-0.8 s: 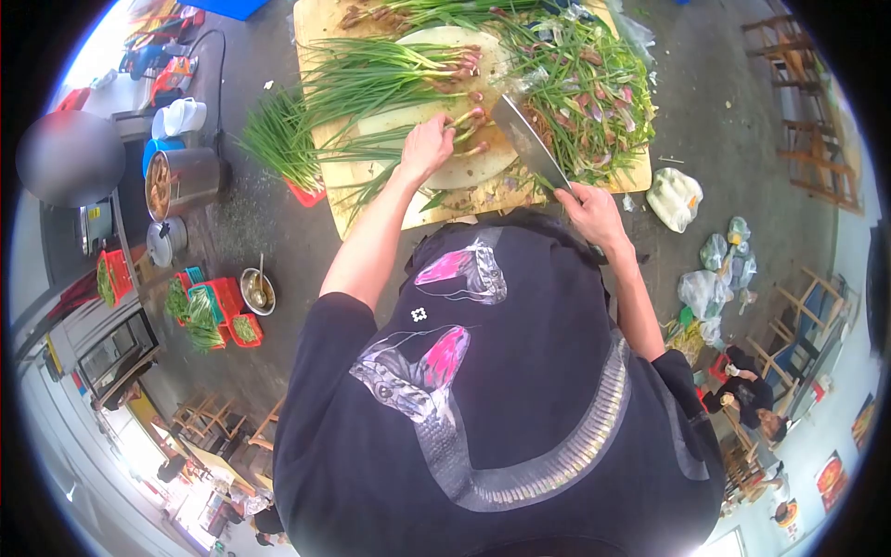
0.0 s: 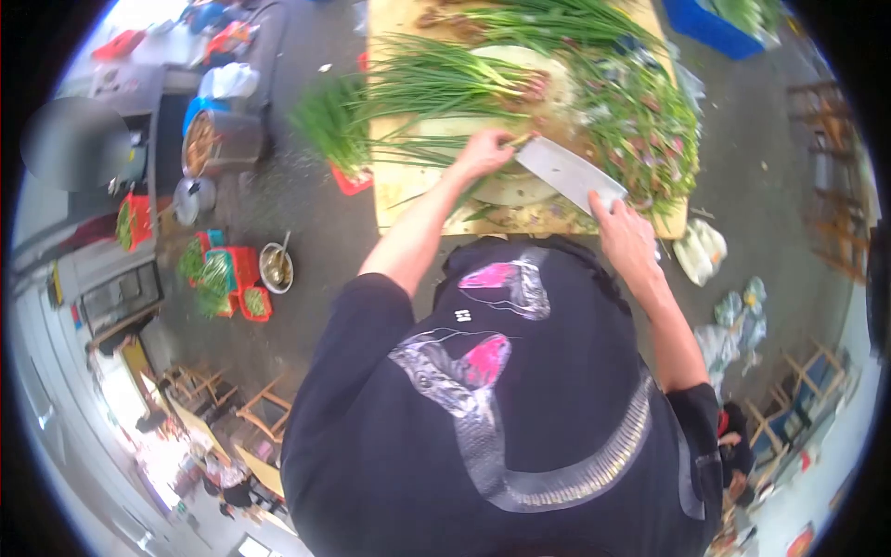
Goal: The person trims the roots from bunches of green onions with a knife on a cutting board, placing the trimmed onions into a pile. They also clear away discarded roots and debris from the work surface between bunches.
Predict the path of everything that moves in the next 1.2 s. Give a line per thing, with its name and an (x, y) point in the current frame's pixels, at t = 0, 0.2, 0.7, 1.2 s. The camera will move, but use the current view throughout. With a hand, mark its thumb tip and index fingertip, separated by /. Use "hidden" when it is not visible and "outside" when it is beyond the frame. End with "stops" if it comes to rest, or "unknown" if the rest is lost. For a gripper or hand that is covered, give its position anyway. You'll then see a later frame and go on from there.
left hand: (513, 150)/(512, 139) (513, 155)/(517, 140) (517, 136)/(517, 133) (512, 118)/(524, 110)
right hand: (607, 225)/(594, 195) (588, 228)/(586, 196) (582, 233)/(581, 202) (591, 239)/(597, 211)

